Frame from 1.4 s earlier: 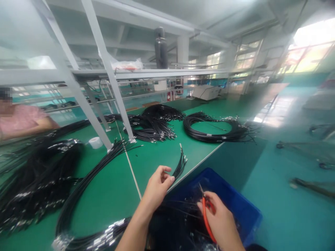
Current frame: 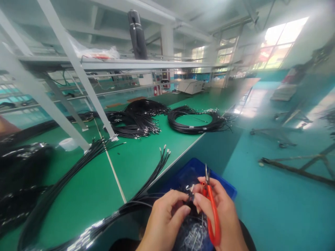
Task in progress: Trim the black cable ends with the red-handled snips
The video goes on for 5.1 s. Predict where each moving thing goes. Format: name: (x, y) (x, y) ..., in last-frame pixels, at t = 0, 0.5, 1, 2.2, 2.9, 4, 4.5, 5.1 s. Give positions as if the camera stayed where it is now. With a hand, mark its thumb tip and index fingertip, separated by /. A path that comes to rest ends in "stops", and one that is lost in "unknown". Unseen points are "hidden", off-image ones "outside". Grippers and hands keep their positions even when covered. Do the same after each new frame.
red-handled snips: (209, 195) (207, 196) (197, 200) (197, 195) (199, 199) (202, 204) (189, 207) (187, 215)
black cable: (149, 204) (151, 204) (148, 201) (145, 201) (144, 201) (144, 202) (144, 200) (140, 199)
left hand: (188, 206)/(193, 205) (188, 210)/(192, 210) (186, 198)/(183, 199) (177, 200)/(180, 199) (181, 200)/(179, 205) (180, 199)/(177, 206) (179, 198)/(175, 204) (176, 194)/(174, 195)
right hand: (194, 190)/(200, 180) (193, 188)/(198, 181) (185, 192)/(189, 187) (187, 190)/(188, 186) (186, 192)/(192, 183) (190, 193)/(192, 183) (187, 198)/(184, 192) (175, 223)/(177, 215)

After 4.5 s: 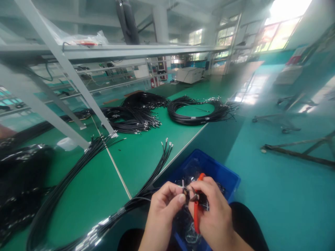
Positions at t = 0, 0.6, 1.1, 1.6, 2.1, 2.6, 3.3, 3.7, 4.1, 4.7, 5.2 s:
red-handled snips: (197, 203) (196, 210) (197, 209) (201, 211) (200, 210) (205, 189) (206, 193) (213, 192) (210, 193) (215, 203) (208, 208)
left hand: (186, 194)/(183, 200) (182, 189)/(181, 190) (184, 189)/(184, 191) (184, 188)/(185, 189) (184, 188)/(187, 191) (189, 196)/(193, 199) (189, 192)/(190, 199) (191, 195)/(191, 202) (192, 195)/(191, 204) (189, 194)/(183, 199) (189, 196)/(182, 200)
right hand: (194, 193)/(191, 188) (183, 219)/(185, 210) (183, 213)/(185, 207) (187, 216)/(189, 212) (190, 220)/(191, 215) (193, 180)/(198, 171) (191, 189)/(198, 178) (199, 188)/(204, 177) (197, 188)/(201, 177) (201, 212)/(199, 199) (205, 213)/(198, 216)

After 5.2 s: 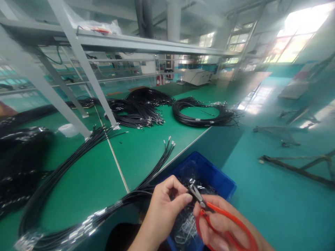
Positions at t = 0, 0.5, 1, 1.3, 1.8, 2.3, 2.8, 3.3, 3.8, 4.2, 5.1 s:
red-handled snips: (210, 211) (209, 209) (210, 212) (211, 212) (208, 209) (217, 209) (214, 193) (203, 171) (201, 186) (213, 186) (204, 190)
black cable: hidden hidden hidden hidden hidden hidden hidden (164, 155) (147, 180) (151, 196) (150, 195)
left hand: (190, 196)/(183, 200) (190, 195)/(184, 200) (185, 193)/(180, 197) (187, 196)/(182, 199) (187, 199)/(183, 200) (185, 190)/(183, 195) (155, 175)/(158, 176) (167, 157)/(165, 156) (175, 157)/(177, 158) (193, 197)/(197, 199) (192, 191)/(189, 185)
right hand: (208, 215)/(198, 217) (199, 220)/(195, 214) (204, 220)/(197, 220) (207, 215)/(198, 218) (207, 218)/(195, 216) (216, 222)/(202, 213) (201, 190)/(201, 183) (198, 163)/(195, 158) (191, 178)/(194, 176) (198, 180)/(205, 169) (193, 183)/(197, 176)

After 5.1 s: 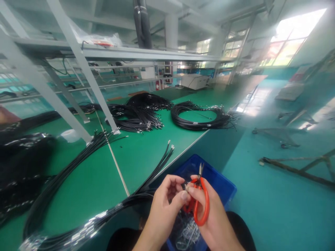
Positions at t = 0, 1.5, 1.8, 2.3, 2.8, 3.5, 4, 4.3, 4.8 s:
red-handled snips: (200, 190) (199, 184) (196, 186) (194, 195) (194, 195) (191, 205) (198, 206) (193, 207) (194, 206)
black cable: (149, 195) (144, 196) (145, 196) (143, 196) (140, 197) (145, 193) (144, 193) (146, 193) (147, 192)
left hand: (188, 191)/(186, 186) (182, 193)/(180, 197) (185, 196)/(182, 200) (182, 192)/(179, 196) (178, 188)/(177, 190) (181, 188)/(179, 187) (180, 186)/(181, 185) (181, 188)/(182, 189) (181, 188)/(184, 190)
right hand: (189, 183)/(194, 177) (188, 178)/(192, 171) (182, 178)/(190, 170) (187, 187)/(191, 175) (191, 192)/(190, 182) (177, 205)/(179, 201) (184, 208)/(185, 207) (180, 211)/(183, 209) (181, 209)/(184, 207)

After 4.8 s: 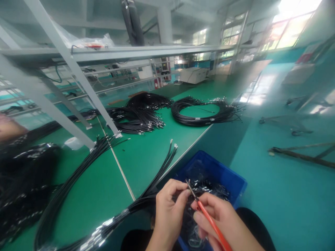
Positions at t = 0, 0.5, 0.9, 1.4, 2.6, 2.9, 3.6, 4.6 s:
red-handled snips: (203, 209) (215, 195) (205, 190) (209, 196) (208, 210) (208, 208) (218, 218) (210, 211)
black cable: (152, 197) (153, 199) (152, 199) (153, 199) (143, 202) (143, 200) (145, 200) (149, 199)
left hand: (187, 190)/(191, 193) (189, 191)/(192, 195) (191, 195)/(192, 203) (191, 195)/(192, 202) (184, 194)/(185, 197) (185, 195)/(185, 198) (184, 194)/(187, 198) (186, 192)/(188, 199)
right hand: (189, 214)/(192, 211) (199, 190)/(205, 179) (191, 188)/(197, 177) (192, 188)/(200, 177) (206, 214)/(194, 213) (204, 208)/(194, 209) (213, 232)/(203, 220) (203, 223)/(199, 219)

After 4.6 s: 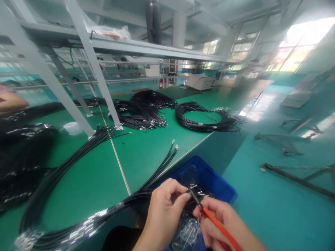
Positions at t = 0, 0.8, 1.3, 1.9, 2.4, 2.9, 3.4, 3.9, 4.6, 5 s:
red-handled snips: (208, 213) (180, 203) (193, 192) (224, 191) (222, 191) (213, 197) (212, 196) (210, 193) (213, 195) (202, 201)
black cable: hidden (151, 179) (150, 160) (157, 196) (158, 197) (153, 196) (148, 197) (152, 197) stops
left hand: (185, 192)/(186, 199) (152, 180)/(151, 179) (153, 166)/(154, 165) (196, 197)/(201, 201) (196, 205)/(201, 210) (198, 192)/(197, 199) (185, 189)/(188, 190) (189, 199)/(194, 197) (194, 198)/(189, 204) (190, 198)/(187, 204)
right hand: (201, 224)/(195, 220) (178, 200)/(177, 196) (188, 188)/(191, 182) (209, 183)/(216, 174) (210, 186)/(213, 178) (200, 192)/(202, 184) (201, 189)/(203, 181) (200, 186)/(201, 181) (198, 187)/(204, 177) (197, 191)/(200, 181)

